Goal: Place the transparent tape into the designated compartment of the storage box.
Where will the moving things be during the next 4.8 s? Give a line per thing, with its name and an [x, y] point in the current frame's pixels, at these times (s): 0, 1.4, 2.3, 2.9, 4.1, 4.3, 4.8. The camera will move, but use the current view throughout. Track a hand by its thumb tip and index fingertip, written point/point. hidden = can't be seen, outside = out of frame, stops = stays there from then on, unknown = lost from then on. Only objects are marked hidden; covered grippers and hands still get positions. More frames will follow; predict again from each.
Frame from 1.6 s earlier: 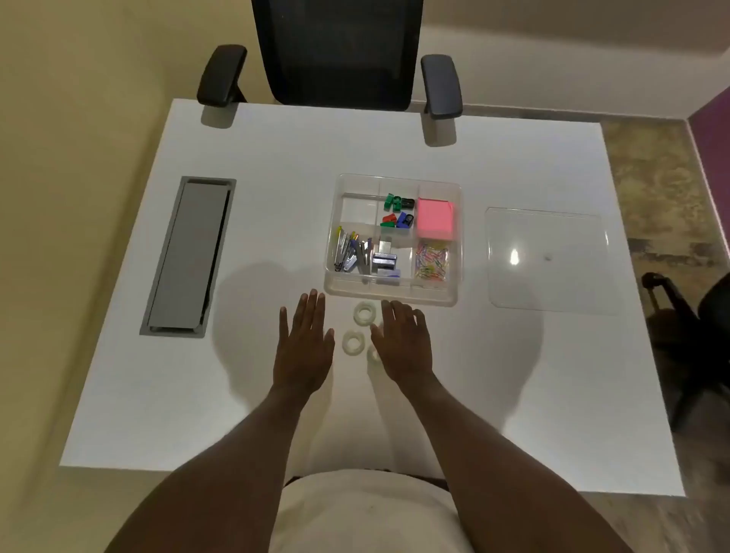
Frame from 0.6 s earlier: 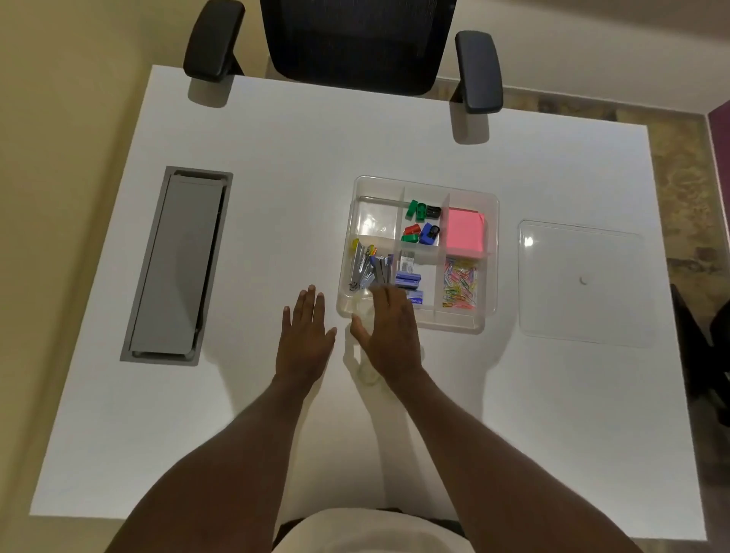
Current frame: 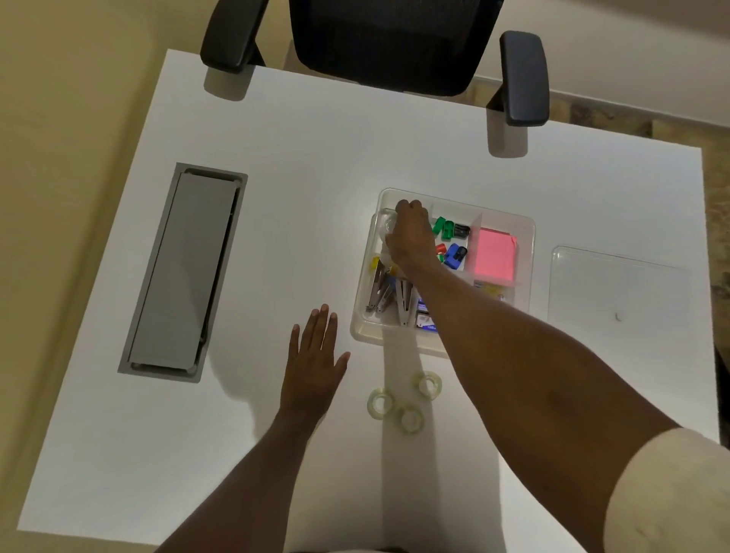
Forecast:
transparent tape roll: [427, 385] [427, 388] [411, 234] hidden [410, 232] stops
transparent tape roll: [381, 404] [381, 404] [381, 404] [381, 404] [373, 394] [376, 330] [387, 243]
left hand: [343, 351]/[329, 313] [346, 353]/[331, 315] [343, 356]/[329, 318] [343, 355]/[329, 317] [346, 364]/[332, 325] [344, 365]/[331, 327] [340, 369]/[329, 329]
right hand: [401, 234]/[401, 214] [413, 398]/[434, 375] [406, 244]/[415, 221] [423, 246]/[418, 231] [364, 400]/[367, 370] [369, 343]/[377, 309] [384, 242]/[400, 219]

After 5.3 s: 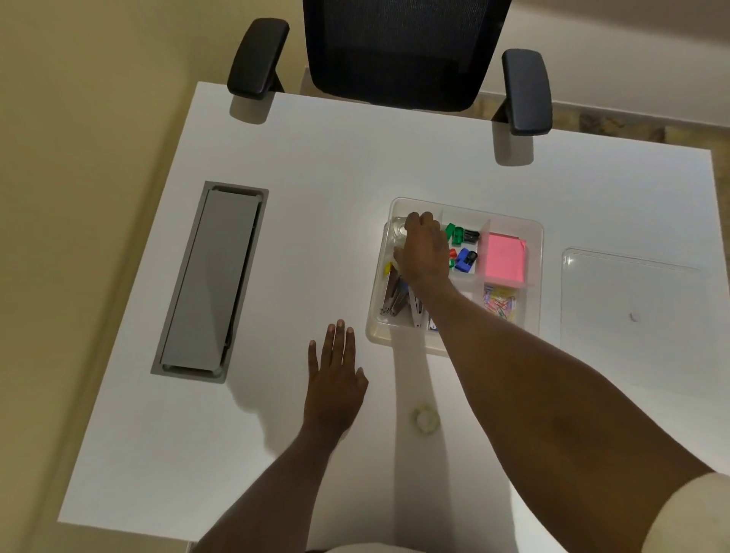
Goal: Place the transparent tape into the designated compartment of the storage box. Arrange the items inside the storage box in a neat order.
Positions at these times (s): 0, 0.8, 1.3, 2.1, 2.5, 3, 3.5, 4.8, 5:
transparent tape roll: [400, 229] [400, 229] [400, 229] [400, 229] [400, 229] [400, 229] [400, 229] [413, 232] [419, 233]
transparent tape roll: [425, 420] [419, 396] [414, 381] hidden hidden [423, 260] hidden hidden hidden
left hand: [358, 369]/[346, 331] [358, 367]/[347, 329] [358, 368]/[347, 330] [356, 370]/[344, 331] [356, 368]/[345, 331] [366, 308]/[360, 277] [401, 247]/[399, 227] [411, 237]/[401, 232] [413, 237]/[406, 233]
right hand: [404, 247]/[410, 229] [408, 426]/[421, 390] [406, 398]/[416, 365] [414, 249]/[428, 228] [422, 246]/[429, 233] [439, 279]/[436, 262] [433, 250]/[434, 240] [425, 248]/[431, 238] [422, 244]/[430, 231]

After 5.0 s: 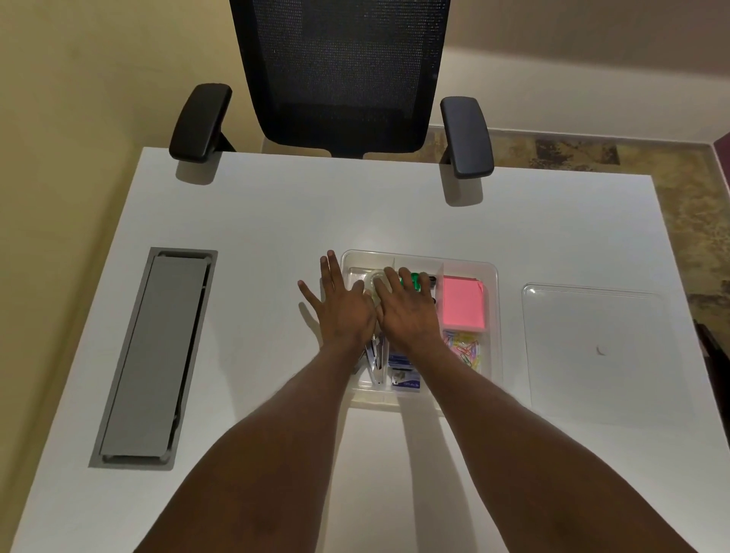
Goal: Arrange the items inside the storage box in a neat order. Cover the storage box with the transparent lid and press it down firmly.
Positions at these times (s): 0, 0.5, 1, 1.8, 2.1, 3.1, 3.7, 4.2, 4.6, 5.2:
left hand: [366, 290]/[361, 285] [369, 289]/[362, 281] [358, 301]/[352, 297] [361, 294]/[359, 308] [366, 301]/[361, 309] [361, 308]/[358, 305] [365, 353]/[357, 335] [478, 396]/[470, 373] [552, 383]/[542, 363] [553, 348]/[528, 318]
right hand: [375, 297]/[384, 281] [379, 299]/[386, 283] [379, 315]/[389, 315] [383, 320]/[388, 310] [384, 325]/[383, 308] [376, 335]/[378, 310] [424, 378]/[423, 353] [580, 424]/[561, 417] [655, 406]/[651, 394] [674, 346]/[700, 337]

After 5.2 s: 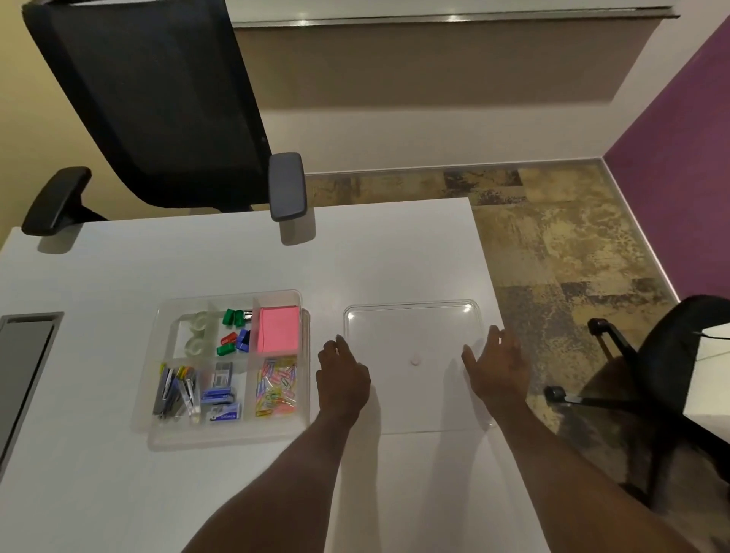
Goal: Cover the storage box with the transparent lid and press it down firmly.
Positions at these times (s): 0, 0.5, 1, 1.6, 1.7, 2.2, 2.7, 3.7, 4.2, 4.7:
transparent plastic lid: [415, 361] [414, 363] [414, 332] [341, 321] [314, 324] [219, 360] [197, 372] [223, 357] [220, 357] [233, 357]
left hand: [355, 364]/[337, 339] [360, 363]/[348, 356] [333, 336]/[328, 311] [226, 325]/[234, 316] [198, 328]/[206, 319] [86, 377]/[100, 364] [96, 388]/[101, 382] [141, 366]/[142, 360] [143, 359]/[135, 346] [259, 333]/[240, 281]
right hand: [468, 348]/[494, 337] [477, 352]/[488, 353] [503, 343]/[498, 321] [455, 324]/[440, 316] [435, 328]/[421, 321] [325, 343]/[340, 337] [278, 372]/[284, 366] [294, 353]/[293, 354] [286, 342]/[301, 337] [250, 321]/[279, 282]

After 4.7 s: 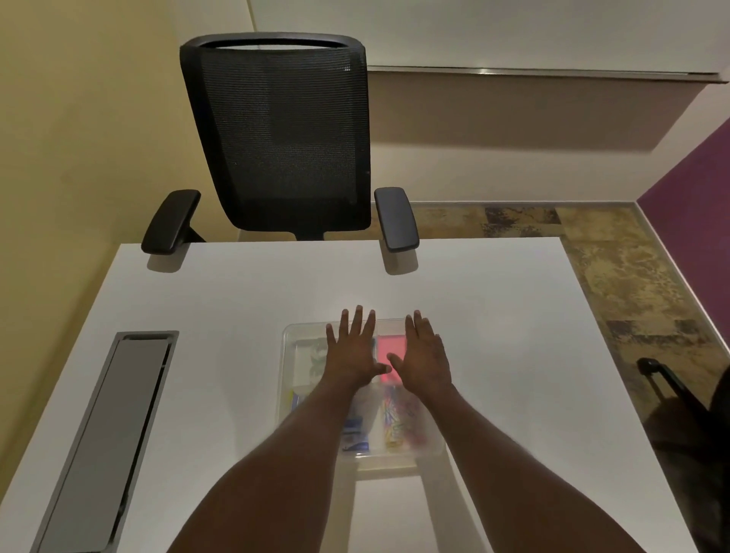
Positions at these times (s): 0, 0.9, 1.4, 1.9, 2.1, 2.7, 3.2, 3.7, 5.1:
transparent plastic lid: [363, 385] [357, 384] [356, 385] [356, 388] [357, 388] [357, 389] [357, 391] [358, 402] [359, 336]
clear compartment storage box: [363, 395] [363, 395] [363, 395] [363, 395] [363, 395] [363, 395] [363, 395] [360, 406] [360, 346]
left hand: [392, 363]/[370, 310] [326, 354]/[295, 323] [320, 361]/[291, 329] [322, 407]/[299, 376] [323, 407]/[299, 377] [324, 408]/[299, 376] [322, 407]/[301, 375] [361, 459]/[346, 405] [345, 395]/[347, 358]
right hand: [387, 350]/[412, 313] [390, 357]/[411, 320] [390, 359]/[411, 321] [390, 363]/[409, 324] [390, 364]/[409, 325] [406, 408]/[419, 379] [409, 410]/[417, 381] [351, 471]/[368, 412] [376, 398]/[375, 363]

